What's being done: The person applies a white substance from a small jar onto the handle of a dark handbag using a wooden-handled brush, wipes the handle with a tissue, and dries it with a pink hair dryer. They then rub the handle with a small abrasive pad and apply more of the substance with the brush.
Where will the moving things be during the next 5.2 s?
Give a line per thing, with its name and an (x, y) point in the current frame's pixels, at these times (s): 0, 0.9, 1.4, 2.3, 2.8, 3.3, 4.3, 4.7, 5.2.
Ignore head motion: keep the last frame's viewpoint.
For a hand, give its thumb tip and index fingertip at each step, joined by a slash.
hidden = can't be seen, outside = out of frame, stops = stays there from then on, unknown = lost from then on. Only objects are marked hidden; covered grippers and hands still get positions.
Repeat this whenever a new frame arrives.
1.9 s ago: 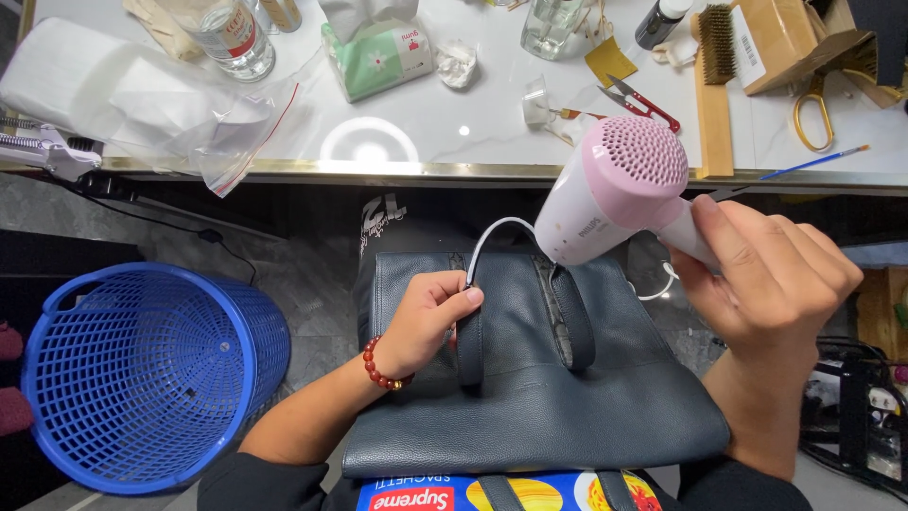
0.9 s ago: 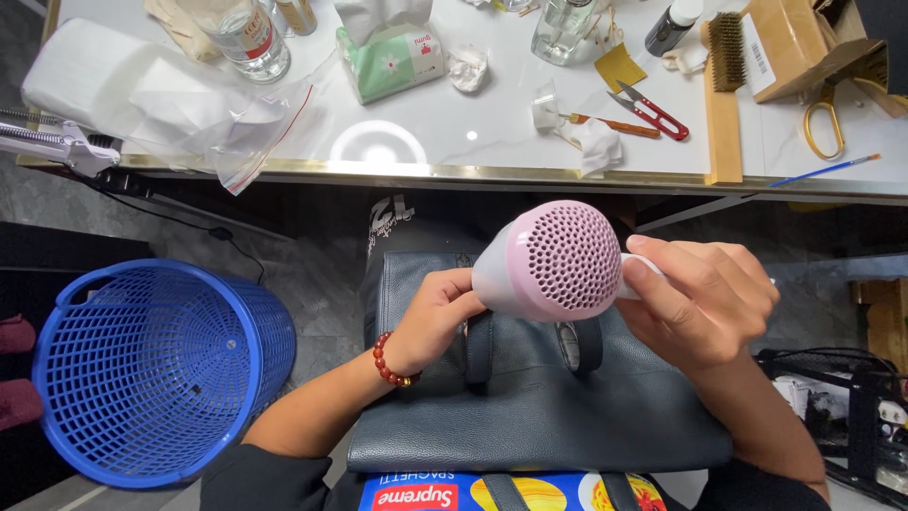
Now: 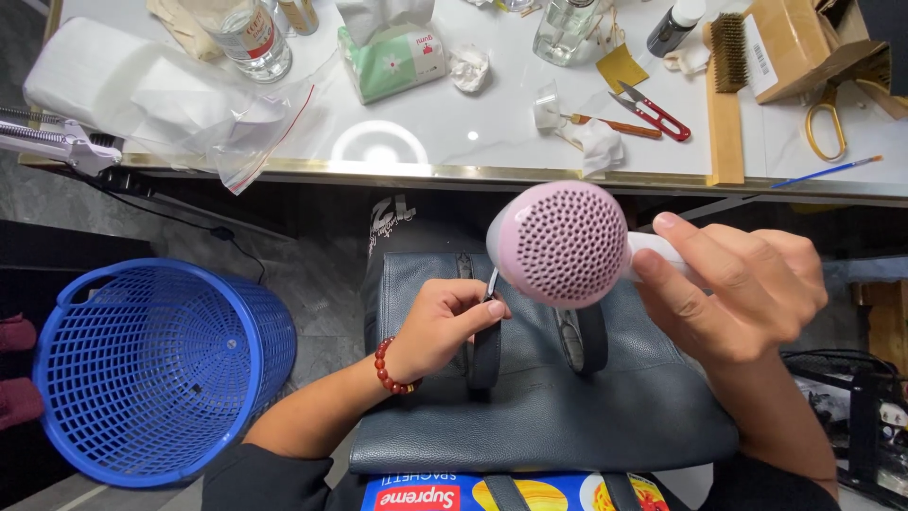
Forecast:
pink and white hair dryer: (566, 246) (616, 220) (624, 228) (621, 219) (627, 267) (564, 248) (558, 230) (555, 269) (564, 287)
left hand: (499, 306)/(508, 314) (481, 292)/(493, 301) (478, 293)/(491, 301) (463, 328)/(470, 324) (456, 312)/(476, 326) (466, 312)/(486, 324) (473, 291)/(502, 311) (478, 294)/(513, 302) (493, 319)/(486, 329)
right hand: (630, 262)/(627, 251) (679, 240)/(688, 228) (646, 225)/(704, 205) (631, 204)/(673, 182) (641, 233)/(675, 196) (598, 228)/(610, 176) (599, 240)/(609, 205) (594, 247)/(606, 219) (588, 260)/(605, 230)

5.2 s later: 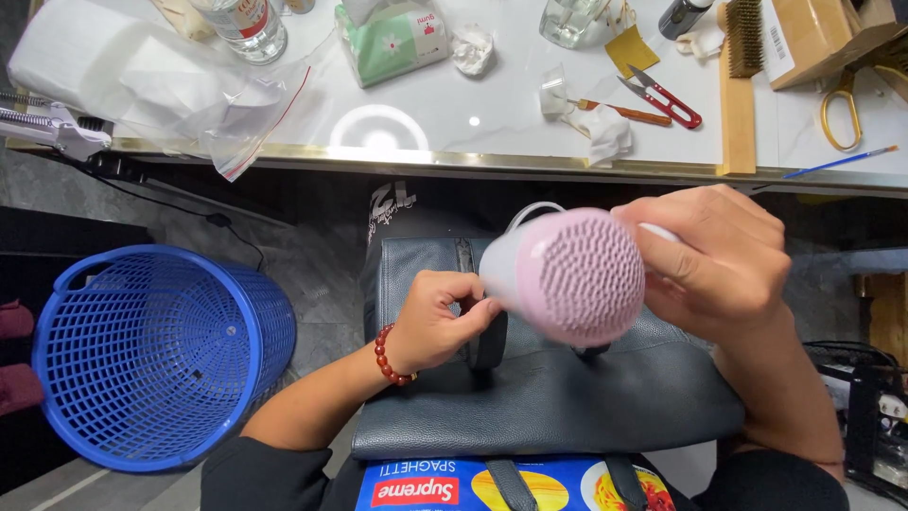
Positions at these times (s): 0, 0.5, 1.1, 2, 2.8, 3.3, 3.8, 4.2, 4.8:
pink and white hair dryer: (570, 274) (585, 206) (581, 213) (589, 279) (626, 239) (601, 284) (579, 305) (580, 277) (605, 270)
left hand: (494, 306)/(488, 316) (495, 305)/(481, 315) (495, 315)/(490, 308) (469, 315)/(467, 319) (482, 336)/(472, 334) (489, 345)/(471, 338) (490, 346)/(474, 339) (491, 343)/(474, 337) (476, 305)/(474, 301)
right hand: (595, 246)/(615, 213) (612, 218)/(634, 182) (601, 231)/(619, 188) (605, 264)/(622, 224) (619, 245)/(645, 205) (616, 258)/(629, 224) (592, 271)/(608, 235) (600, 254)/(613, 223) (612, 255)/(635, 220)

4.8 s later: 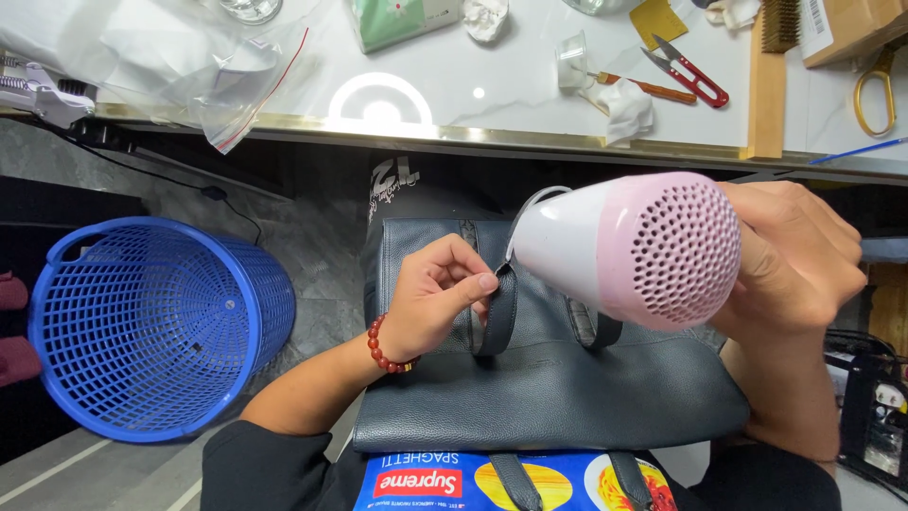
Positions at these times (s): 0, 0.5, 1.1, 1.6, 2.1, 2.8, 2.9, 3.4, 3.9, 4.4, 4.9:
pink and white hair dryer: (636, 248) (620, 216) (617, 204) (613, 233) (615, 230) (617, 195) (602, 230) (618, 199) (621, 205) (618, 219) (601, 242)
left hand: (487, 281)/(483, 277) (498, 293)/(469, 279) (500, 295)/(471, 288) (492, 278)/(494, 259) (484, 262)/(480, 257) (492, 286)/(470, 270) (492, 286)/(471, 271) (495, 288)/(475, 273) (495, 289)/(477, 272) (495, 289)/(494, 268) (496, 289)/(495, 269)
right hand: (642, 233)/(677, 194) (635, 219)/(671, 181) (637, 210)/(673, 165) (625, 228)/(666, 188) (635, 218)/(675, 181) (640, 205)/(673, 160) (634, 214)/(663, 178) (653, 200)/(677, 165) (647, 203)/(679, 166) (658, 212)/(672, 178) (645, 216)/(662, 190)

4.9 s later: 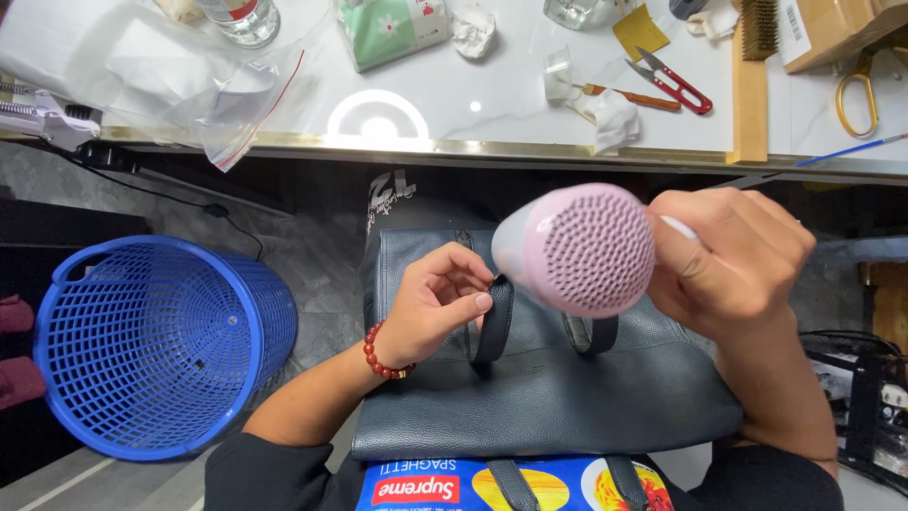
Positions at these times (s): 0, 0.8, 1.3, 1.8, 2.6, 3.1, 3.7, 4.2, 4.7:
pink and white hair dryer: (582, 250) (632, 174) (634, 169) (583, 237) (576, 243) (616, 186) (591, 207) (571, 268) (665, 164)
right hand: (623, 224)/(634, 199) (657, 197)/(683, 153) (652, 194)/(681, 153) (626, 221)/(636, 197) (611, 229)/(620, 202) (638, 197)/(663, 153) (632, 208)/(647, 166) (605, 239)/(619, 215) (673, 192)/(718, 144)

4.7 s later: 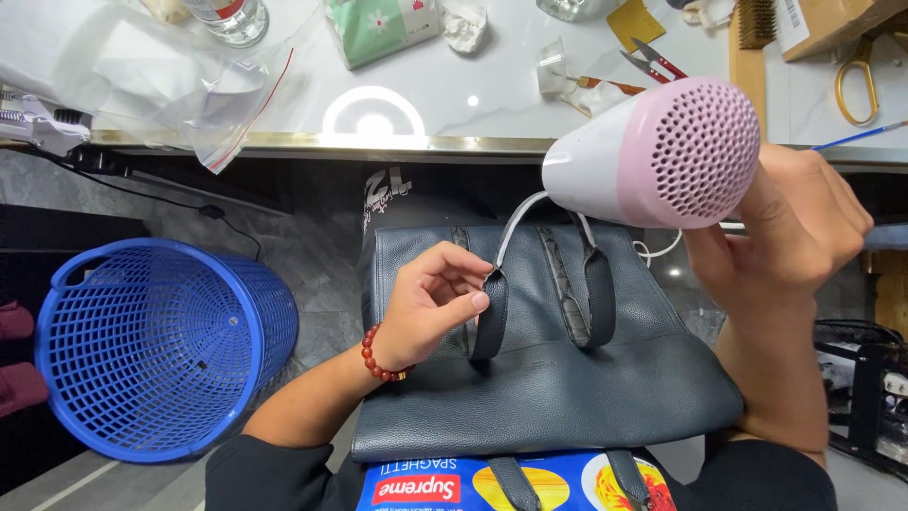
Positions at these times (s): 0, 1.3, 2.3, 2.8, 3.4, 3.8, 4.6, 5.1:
pink and white hair dryer: (658, 158) (643, 200) (643, 261) (637, 244) (612, 242) (600, 224) (580, 226) (602, 223)
left hand: (482, 300)/(485, 273) (463, 283)/(460, 258) (463, 284)/(463, 257) (468, 288)/(469, 263) (474, 293)/(477, 266) (476, 297)/(480, 272) (479, 299)/(484, 272) (481, 301)/(489, 271)
right hand: (667, 186)/(711, 137) (668, 192)/(706, 171) (665, 223)/(696, 207) (660, 212)/(687, 196) (630, 205)/(660, 180) (619, 200)/(642, 168) (594, 215)/(626, 180) (607, 218)/(644, 180)

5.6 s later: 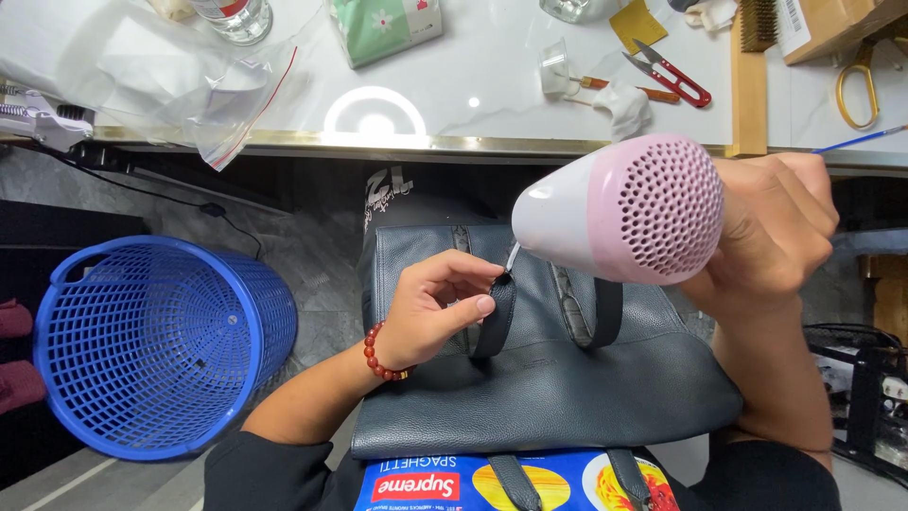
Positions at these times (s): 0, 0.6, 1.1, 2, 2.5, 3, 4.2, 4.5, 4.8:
pink and white hair dryer: (626, 212) (594, 253) (659, 169) (602, 244) (607, 234) (605, 232) (682, 183) (635, 232) (617, 251)
left hand: (487, 305)/(497, 274) (487, 304)/(492, 276) (488, 306)/(493, 281) (487, 300)/(494, 273) (487, 297)/(492, 269) (487, 297)/(510, 262) (483, 312)/(501, 289) (484, 315)/(505, 291) (484, 315)/(509, 291)
right hand: (633, 218)/(675, 173) (616, 226)/(648, 191) (662, 190)/(709, 149) (610, 231)/(646, 191) (604, 224)/(641, 189) (611, 226)/(650, 188) (669, 201)/(716, 164) (650, 213)/(687, 169) (631, 223)/(666, 192)

